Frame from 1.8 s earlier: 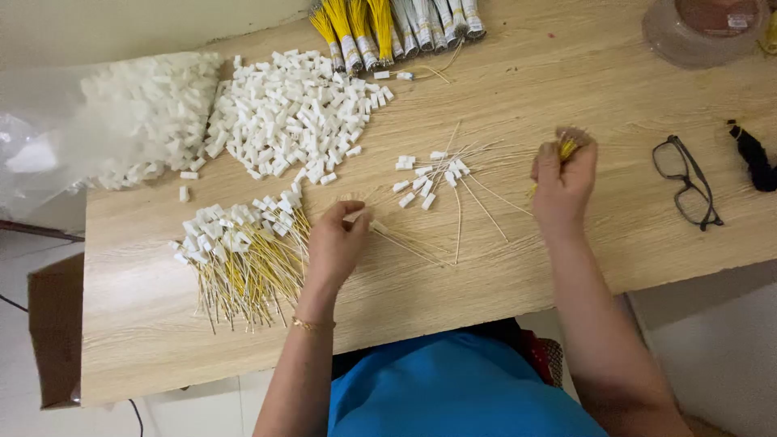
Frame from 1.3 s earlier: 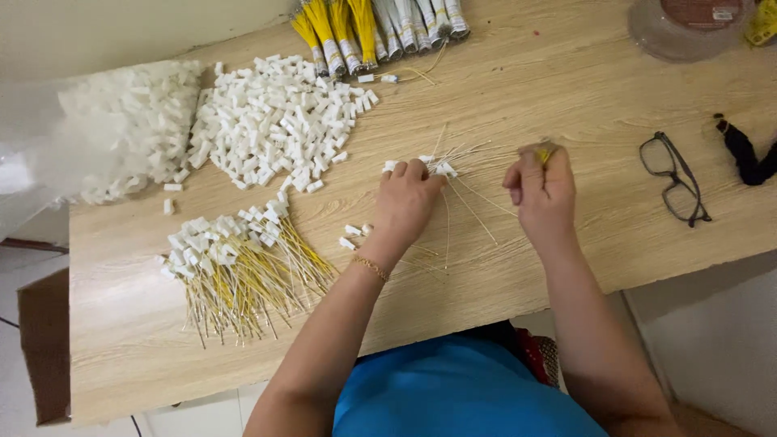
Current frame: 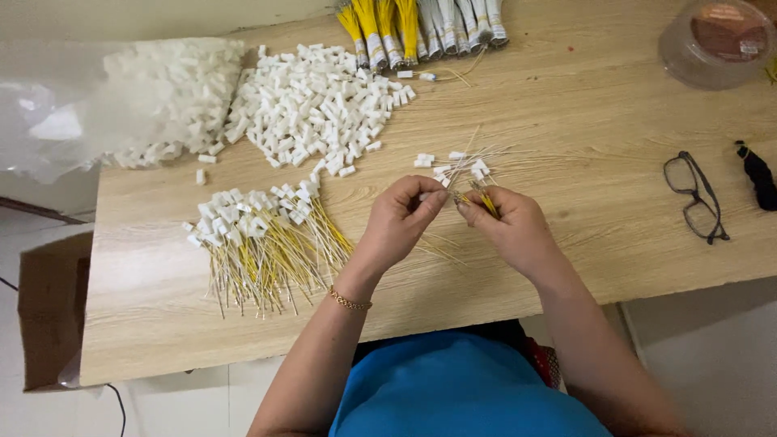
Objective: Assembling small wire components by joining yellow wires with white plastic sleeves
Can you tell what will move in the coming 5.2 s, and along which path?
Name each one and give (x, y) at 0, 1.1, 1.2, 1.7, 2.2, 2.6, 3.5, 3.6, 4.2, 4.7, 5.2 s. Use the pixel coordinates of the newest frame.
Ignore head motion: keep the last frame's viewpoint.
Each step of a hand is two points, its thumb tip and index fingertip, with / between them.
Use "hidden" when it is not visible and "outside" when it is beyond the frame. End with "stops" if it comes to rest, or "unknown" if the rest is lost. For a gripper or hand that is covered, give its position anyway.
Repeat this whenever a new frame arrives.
bunch of yellow wires: (486, 202) (477, 204) (479, 204) (479, 205) (485, 204) (485, 208) (453, 219) (453, 212) (579, 169) (549, 162) (491, 178)
white sleeve with wire: (427, 197) (437, 205) (439, 207) (435, 210) (435, 208) (438, 211) (431, 223) (427, 224) hidden hidden hidden
left hand: (443, 198)/(445, 191) (430, 207)/(435, 194) (434, 210)/(438, 196) (429, 212)/(434, 198) (427, 210)/(432, 199) (429, 212)/(435, 201) (426, 220)/(429, 213) (423, 222)/(423, 214) (446, 198)/(446, 192) (446, 184)/(441, 176) (430, 182)/(434, 172)
right hand: (463, 204)/(464, 206) (459, 204)/(464, 204) (462, 207)/(467, 206) (461, 207)/(466, 202) (461, 207)/(466, 205) (461, 212)/(466, 210) (442, 226)/(448, 227) (436, 219)/(443, 233) (569, 166)/(558, 162) (536, 163)/(525, 163) (476, 186)/(471, 181)

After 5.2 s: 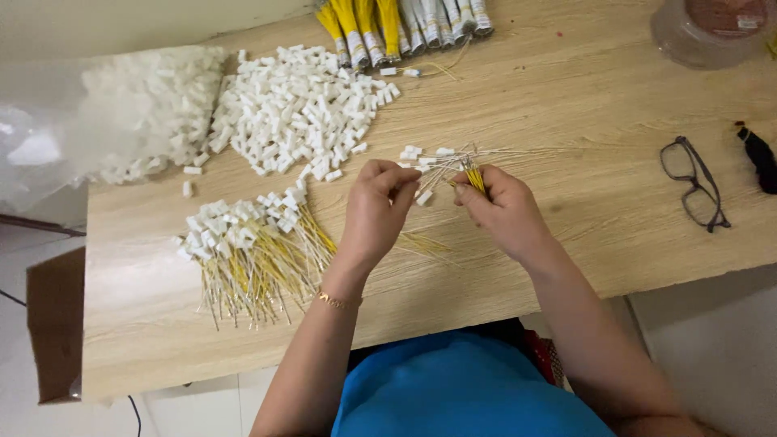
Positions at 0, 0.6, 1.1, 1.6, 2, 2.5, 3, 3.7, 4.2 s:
bunch of yellow wires: (476, 180) (443, 198) (437, 206) (449, 208) (437, 207) (439, 212) (444, 211) (426, 220) (430, 228)
white sleeve with wire: (410, 180) (405, 207) (407, 206) (402, 203) (403, 209) (401, 211) (406, 216) (404, 224) (404, 225)
left hand: (414, 186)/(418, 175) (404, 210)/(406, 206) (405, 207)/(407, 203) (397, 208)/(393, 195) (397, 211)/(396, 195) (394, 215)/(387, 200) (402, 218)/(401, 201) (399, 222)/(398, 210) (396, 225)/(394, 223)
right hand: (461, 188)/(457, 183) (427, 203)/(426, 208) (422, 212)/(423, 211) (424, 213)/(426, 207) (427, 208)/(429, 205) (421, 216)/(430, 215) (432, 223)/(438, 220) (414, 223)/(421, 219) (415, 232)/(418, 235)

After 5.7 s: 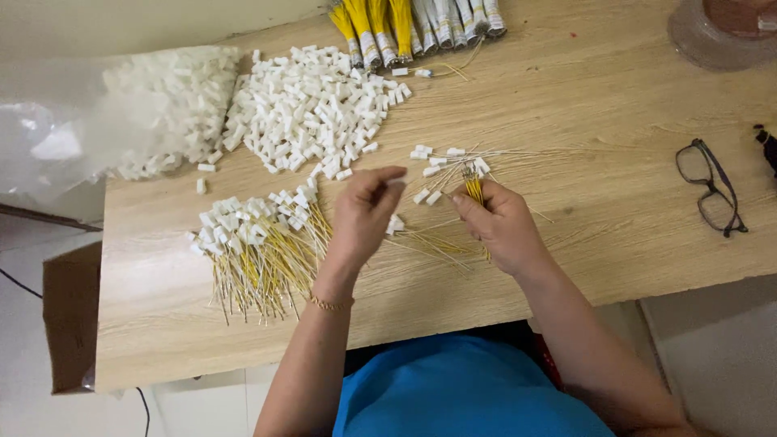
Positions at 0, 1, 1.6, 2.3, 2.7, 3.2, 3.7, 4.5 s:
bunch of yellow wires: (475, 189) (450, 221) (453, 218) (450, 218) (443, 217) (444, 221) (465, 197) (540, 179)
white sleeve with wire: (397, 181) (407, 213) (407, 217) (417, 217) (417, 221) (419, 221) (385, 222) hidden
left hand: (404, 188)/(406, 173) (404, 214)/(410, 204) (406, 221)/(407, 207) (414, 222)/(416, 207) (415, 222)/(418, 206) (416, 223)/(420, 210) (408, 216)/(416, 206) (479, 181)/(482, 179)
right hand: (455, 198)/(456, 202) (439, 221)/(438, 215) (435, 222)/(442, 221) (435, 224)/(440, 220) (428, 221)/(437, 220) (433, 221)/(437, 220) (451, 208)/(452, 210) (528, 183)/(529, 188)

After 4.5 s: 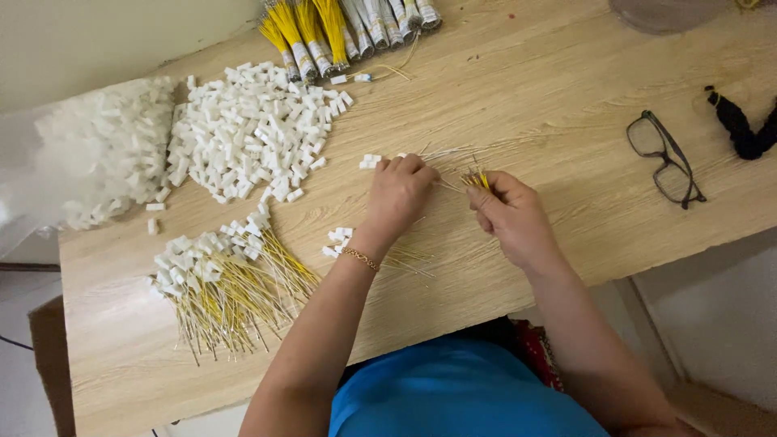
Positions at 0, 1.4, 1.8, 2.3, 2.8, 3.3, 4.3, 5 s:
bunch of yellow wires: (481, 181) (396, 242) (399, 240) (396, 240) (405, 235) (403, 238) (451, 174) (405, 225)
white sleeve with wire: hidden (370, 244) (361, 247) (364, 247) (367, 252) (369, 247) (343, 242) hidden
left hand: (431, 184)/(433, 181) (368, 245)/(369, 236) (349, 241)/(357, 229) (351, 240)/(360, 230) (352, 245)/(364, 240) (356, 241)/(366, 235) (342, 240)/(342, 232) (369, 229)/(372, 218)
right hand: (469, 186)/(472, 191) (372, 250)/(374, 245) (378, 248)/(386, 244) (379, 252)/(382, 243) (381, 248)/(388, 245) (387, 247)/(391, 244) (444, 188)/(456, 192) (393, 236)/(402, 239)

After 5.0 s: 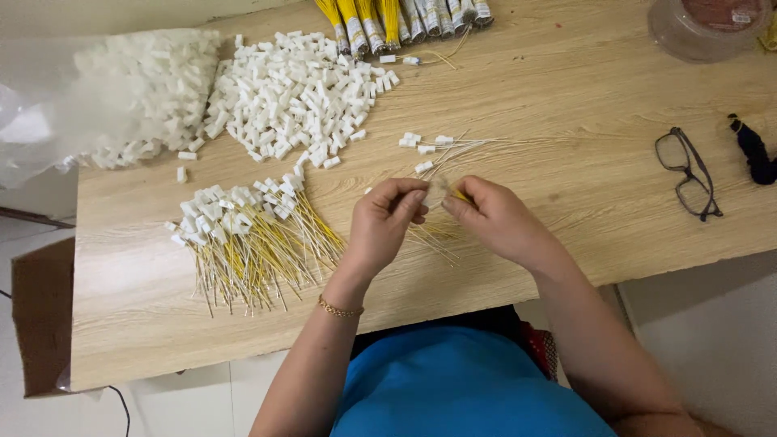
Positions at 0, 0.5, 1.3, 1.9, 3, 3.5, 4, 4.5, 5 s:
bunch of yellow wires: (458, 194) (436, 200) (451, 197) (445, 202) (442, 205) (436, 205) (427, 210) (509, 146) (531, 150)
white sleeve with wire: (433, 194) (421, 203) (419, 217) (419, 218) (406, 209) (407, 207) (407, 212) hidden hidden
left hand: (420, 195)/(423, 186) (420, 205)/(420, 197) (414, 201)/(417, 203) (411, 201)/(414, 202) (395, 197)/(397, 192) (397, 196)/(399, 191) (398, 202)/(400, 197) (407, 176)/(402, 170) (445, 149)/(442, 138)
right hand: (446, 203)/(451, 208) (436, 200)/(435, 206) (426, 201)/(434, 203) (425, 206)/(426, 206) (422, 215)/(427, 211) (420, 209)/(426, 206) (412, 214)/(418, 210) (496, 153)/(488, 140) (516, 156)/(510, 154)

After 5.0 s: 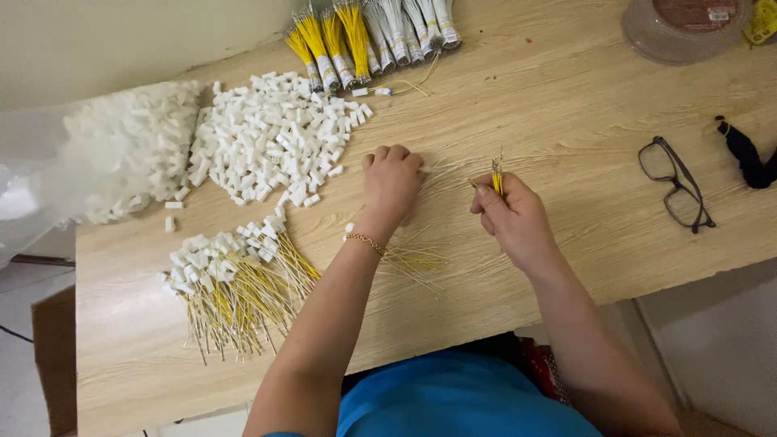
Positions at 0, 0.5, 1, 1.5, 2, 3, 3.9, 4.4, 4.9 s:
bunch of yellow wires: (497, 181) (463, 205) (390, 255) (396, 258) (391, 252) (465, 176) (410, 226) (399, 242) (402, 246)
white sleeve with wire: hidden (382, 191) (354, 248) (363, 252) (364, 255) (357, 242) hidden hidden hidden
white sleeve with wire: hidden hidden hidden hidden hidden hidden (386, 229) (379, 240) (378, 246)
left hand: (422, 176)/(418, 166) (388, 199)/(386, 182) (350, 255)/(349, 235) (361, 258)/(362, 239) (367, 259)/(366, 239) (372, 242)/(369, 228) (381, 235)/(382, 224) (369, 244)/(374, 238) (372, 248)/(375, 244)
right hand: (482, 188)/(477, 186) (443, 211)/(441, 219) (369, 262)/(379, 260) (377, 264)/(383, 259) (379, 258)/(386, 257) (458, 183)/(457, 189) (403, 231)/(404, 234) (390, 247)/(391, 249) (382, 253)/(386, 246)

